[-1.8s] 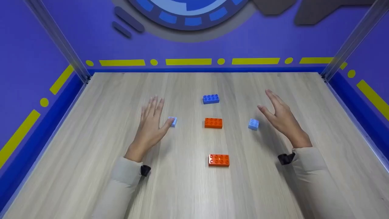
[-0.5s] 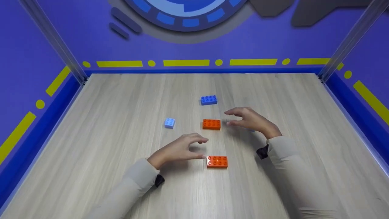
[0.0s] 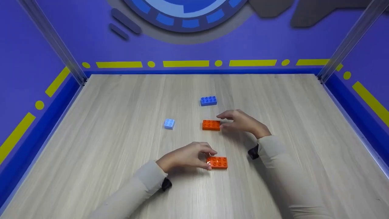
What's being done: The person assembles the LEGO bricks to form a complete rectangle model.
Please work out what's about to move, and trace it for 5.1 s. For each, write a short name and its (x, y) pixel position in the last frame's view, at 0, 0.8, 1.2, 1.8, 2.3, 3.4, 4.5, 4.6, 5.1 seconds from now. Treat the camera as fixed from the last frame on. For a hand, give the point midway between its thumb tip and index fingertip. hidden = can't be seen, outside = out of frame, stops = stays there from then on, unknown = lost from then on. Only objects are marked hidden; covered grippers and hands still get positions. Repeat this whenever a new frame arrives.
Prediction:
orange 2x4 LEGO brick: (217, 162) (216, 161) (215, 161) (211, 158) (209, 156) (205, 148) (203, 142) stops
orange 2x4 LEGO brick: (211, 125) (211, 125) (212, 125) (213, 127) (216, 129) (219, 133) (221, 137) stops
left hand: (216, 163) (214, 165) (213, 164) (210, 162) (208, 159) (203, 151) (201, 143) stops
right hand: (221, 124) (216, 128) (217, 129) (219, 131) (221, 132) (225, 137) (227, 140) stops

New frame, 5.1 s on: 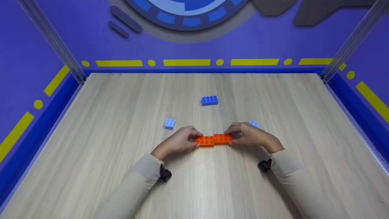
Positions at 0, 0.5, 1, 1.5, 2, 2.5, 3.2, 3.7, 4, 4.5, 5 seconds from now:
right hand: (229, 142) (230, 144) (230, 145) (230, 145) (229, 145) (229, 136) (227, 118) (223, 109) (220, 106) (216, 104) (215, 105)

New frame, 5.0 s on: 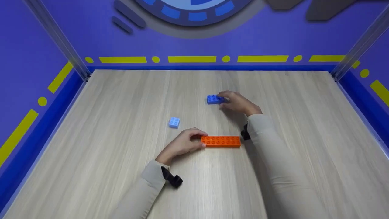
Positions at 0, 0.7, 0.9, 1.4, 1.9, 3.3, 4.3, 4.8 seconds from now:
blue 2x4 LEGO brick: (215, 99) (216, 103) (216, 104) (217, 107) (217, 111) (220, 117) (221, 124) (222, 127)
right hand: (221, 104) (222, 107) (222, 108) (223, 111) (223, 115) (227, 120) (228, 126) (229, 129)

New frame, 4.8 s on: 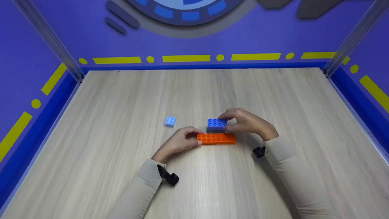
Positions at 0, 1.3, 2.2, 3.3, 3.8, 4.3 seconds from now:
blue 2x4 LEGO brick: (217, 124) (217, 131) (216, 134) stops
right hand: (224, 127) (224, 134) (224, 137) (224, 139) (219, 138) (219, 138)

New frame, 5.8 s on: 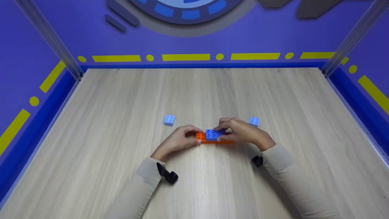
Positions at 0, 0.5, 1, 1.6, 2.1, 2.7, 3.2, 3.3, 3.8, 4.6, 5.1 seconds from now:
left hand: (204, 139) (204, 139) (204, 139) (204, 139) (204, 139) (204, 138) (202, 135) (201, 134) (189, 124) (175, 121) (174, 122)

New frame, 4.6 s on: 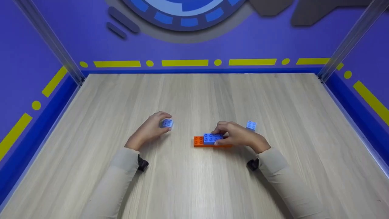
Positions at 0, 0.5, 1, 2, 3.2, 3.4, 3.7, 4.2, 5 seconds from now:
light blue 2x2 LEGO brick: (167, 123) (168, 124) (169, 125) (171, 127) (180, 129) (182, 129) (184, 130) (188, 132) (193, 135)
left hand: (174, 125) (172, 126) (172, 127) (174, 130) (184, 132) (185, 133) (188, 134) (190, 135) (197, 139)

